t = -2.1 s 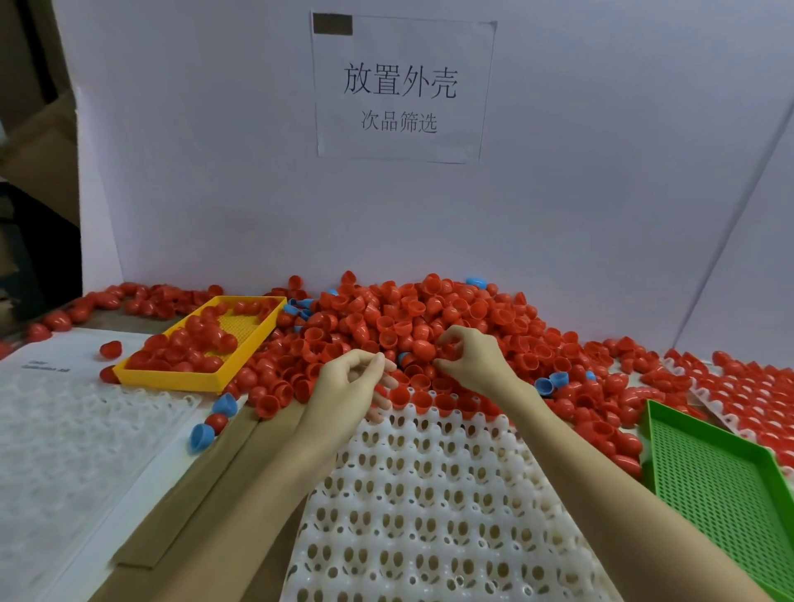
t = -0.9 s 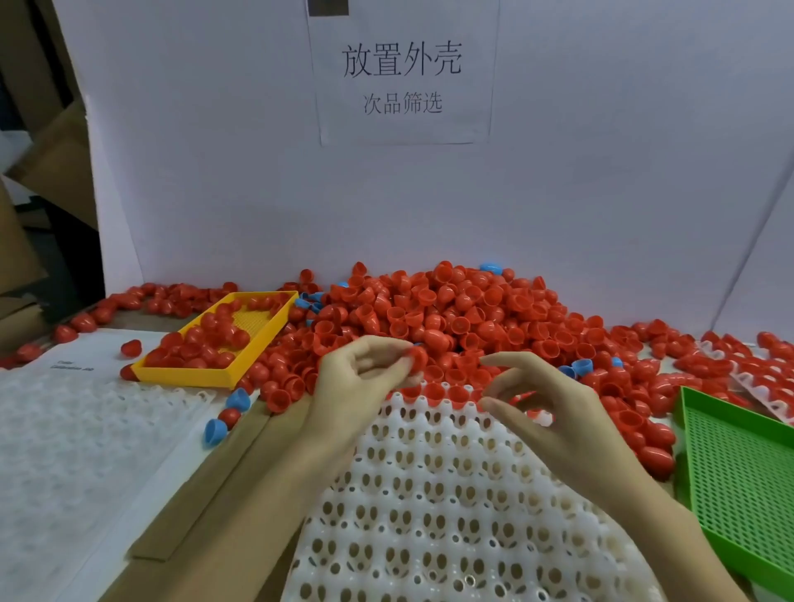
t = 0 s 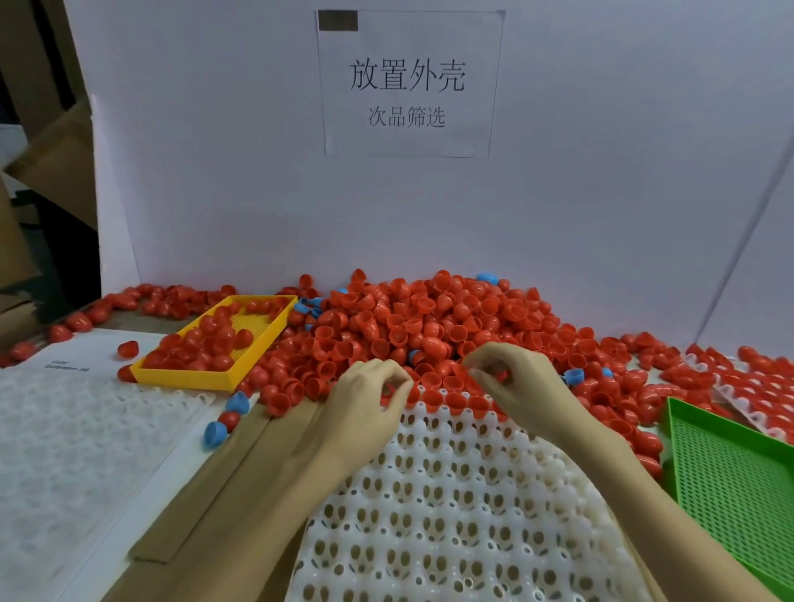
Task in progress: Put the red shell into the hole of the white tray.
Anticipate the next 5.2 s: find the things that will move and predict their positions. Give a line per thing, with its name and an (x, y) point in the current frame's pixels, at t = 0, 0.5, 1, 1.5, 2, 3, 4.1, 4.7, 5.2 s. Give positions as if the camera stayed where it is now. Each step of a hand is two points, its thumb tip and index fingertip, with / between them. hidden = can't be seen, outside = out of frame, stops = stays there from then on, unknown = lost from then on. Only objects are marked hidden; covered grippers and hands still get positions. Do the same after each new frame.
red plastic shell: hidden hidden (472, 385) (465, 387) (473, 401) (440, 422) (353, 427) stops
pair of blue shells: (573, 376) (573, 376) (573, 376) (573, 376) (573, 376) (573, 376) (573, 376) (570, 365) (567, 356)
left hand: (406, 382)/(412, 389) (407, 383)/(411, 391) (470, 408)/(468, 357) (463, 391)/(466, 367) (449, 392)/(464, 389) (423, 349)/(428, 375) (329, 360)/(318, 390) (352, 366)/(346, 390) (357, 359)/(351, 378)
right hand: (473, 372)/(464, 365) (443, 352)/(451, 340) (486, 390)/(472, 408) (477, 405)/(467, 373) (475, 401)/(468, 386) (448, 416)/(439, 398) (412, 364)/(414, 374) (555, 380)/(548, 368) (558, 349)/(561, 343)

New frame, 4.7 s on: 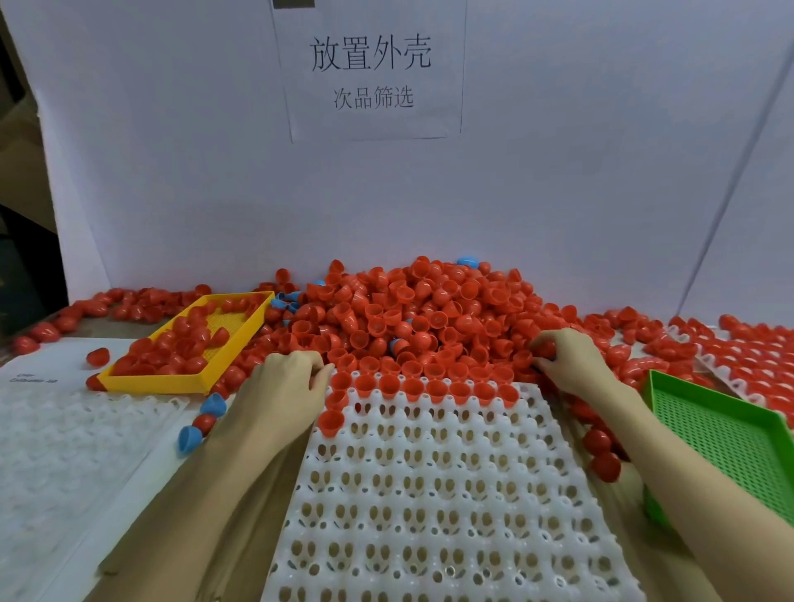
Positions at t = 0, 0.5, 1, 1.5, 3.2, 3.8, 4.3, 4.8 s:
pair of blue shells: (543, 345) (542, 336) (458, 398) (423, 437) hidden hidden (306, 342) (253, 360)
red plastic shell: hidden hidden hidden hidden (549, 372) (536, 393) stops
left hand: (328, 360)/(322, 385) (331, 353)/(326, 373) (452, 367)/(462, 365) (443, 365)/(467, 383) unknown
right hand: (538, 360)/(530, 349) (538, 329)/(540, 323) (462, 391)/(452, 373) (463, 378)/(457, 378) (557, 365)/(554, 360) (533, 394)/(537, 364) (544, 385)/(518, 355) (536, 382)/(524, 372)

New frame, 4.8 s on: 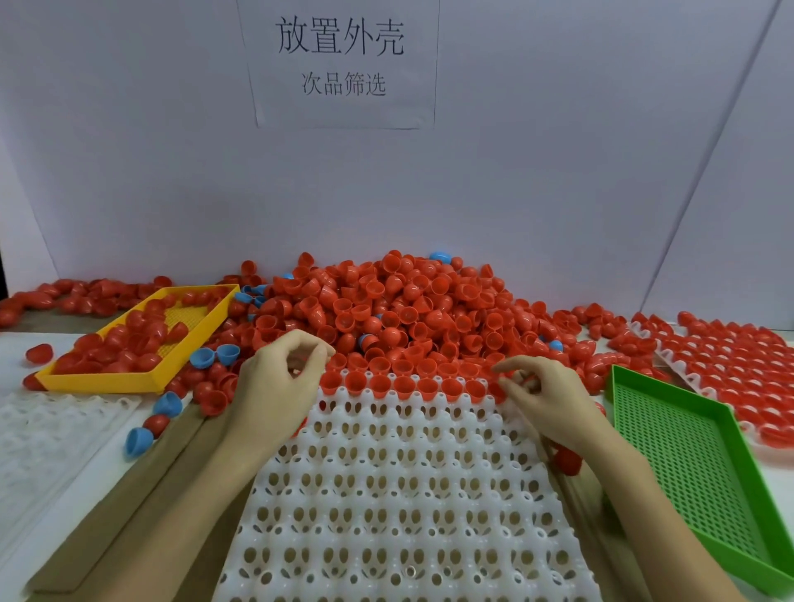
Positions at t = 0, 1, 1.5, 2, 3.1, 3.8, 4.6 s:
red plastic shell: hidden hidden hidden (384, 375) (391, 431) (321, 423) (320, 423)
left hand: (318, 347)/(332, 351) (337, 360)/(341, 372) (359, 366)/(367, 372) (371, 364)/(391, 375) (268, 306)/(306, 345) (248, 309)/(290, 349) (278, 316)/(309, 355)
right hand: (503, 378)/(492, 368) (494, 339)/(501, 311) (493, 352)/(503, 319) (396, 403)/(397, 376) (398, 421)/(391, 409) (332, 402)/(332, 395) (533, 365)/(503, 332)

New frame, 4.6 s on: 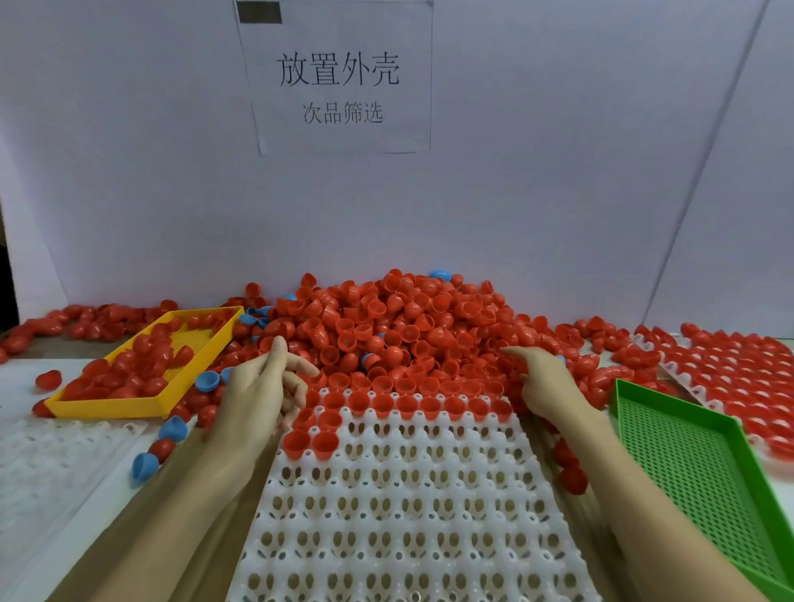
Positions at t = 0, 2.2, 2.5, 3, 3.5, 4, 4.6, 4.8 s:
red plastic shell: hidden (427, 392) (416, 410) (398, 427) (353, 445) stops
handful of red shells: hidden (388, 407) (378, 403) (296, 372) (293, 381) (321, 386) (377, 404) (378, 399)
left hand: (281, 339)/(312, 377) (413, 382)/(420, 387) (389, 361)/(406, 394) (307, 326)/(324, 359) (299, 328)/(320, 367) (313, 356)/(357, 370) (401, 409)/(410, 361) (403, 413)/(396, 354)
right hand: (536, 381)/(505, 348) (432, 377)/(396, 372) (421, 403)/(402, 360) (400, 419)/(397, 404) (367, 423)/(361, 425) (387, 399)/(386, 408) (417, 416)/(407, 420) (415, 415)/(409, 392)

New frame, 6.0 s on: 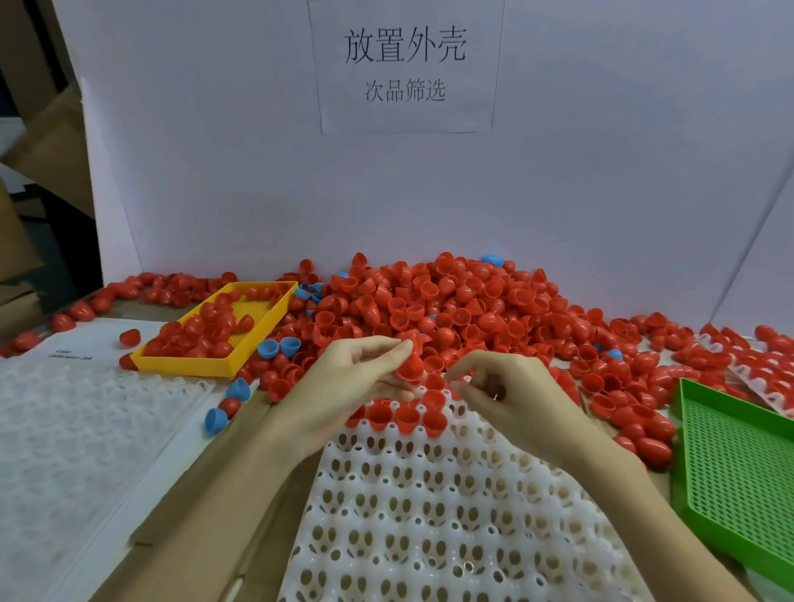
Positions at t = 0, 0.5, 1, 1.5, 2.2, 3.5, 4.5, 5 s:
handful of red shells: (411, 360) (450, 382) (595, 383) hidden hidden hidden hidden hidden
red plastic shell: hidden hidden hidden hidden (464, 381) (460, 416) (456, 423) (456, 423)
left hand: (411, 345)/(423, 357) (448, 348)/(462, 369) (389, 310)/(420, 342) (383, 318)/(410, 354) (477, 399)/(460, 366) (400, 335)/(405, 358) stops
right hand: (456, 382)/(447, 379) (462, 396)/(457, 370) (595, 397)/(599, 370) (594, 366)/(588, 355) (492, 377)/(494, 366) (463, 409)/(456, 391) (565, 356)/(545, 344) (578, 370)/(567, 362)

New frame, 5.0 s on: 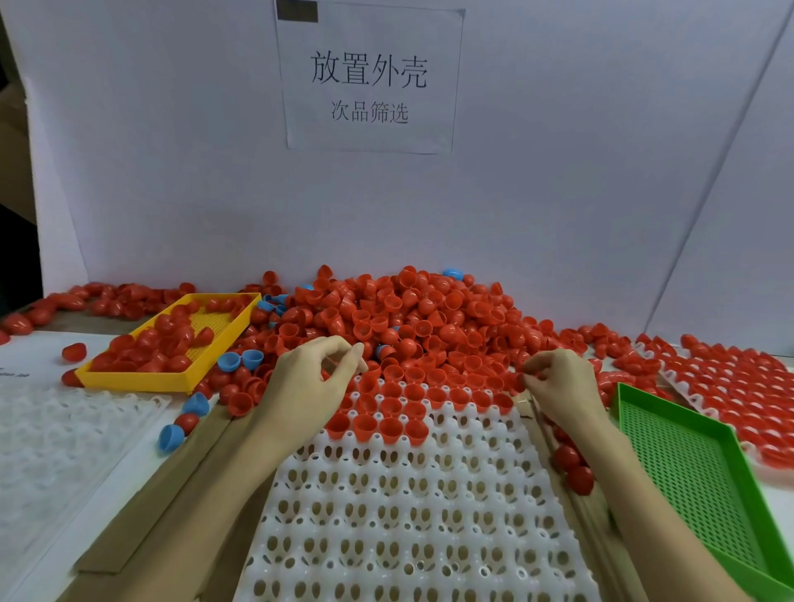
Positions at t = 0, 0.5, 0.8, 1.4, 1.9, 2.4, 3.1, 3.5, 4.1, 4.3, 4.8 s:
red plastic shell: (519, 380) (459, 411) (445, 430) stops
red plastic shell: hidden hidden hidden hidden hidden (515, 376) (450, 409) (450, 428) (466, 426) (467, 431) (466, 434)
left hand: (358, 346)/(364, 369) (408, 399)/(418, 391) (386, 382)/(394, 386) (380, 379)/(386, 384) (370, 371)/(375, 378) (372, 371)/(375, 379) (464, 428)/(453, 374) (437, 395)/(435, 365) (358, 339)/(365, 341) (356, 337)/(367, 341) (350, 333)/(365, 341)
right hand: (530, 377)/(520, 371) (467, 407)/(456, 393) (440, 422)/(438, 409) (467, 394)/(459, 390) (529, 390)/(503, 340) (529, 370)/(516, 370) (467, 406)/(460, 392) (458, 423)/(444, 394) (465, 417)/(460, 410) stops

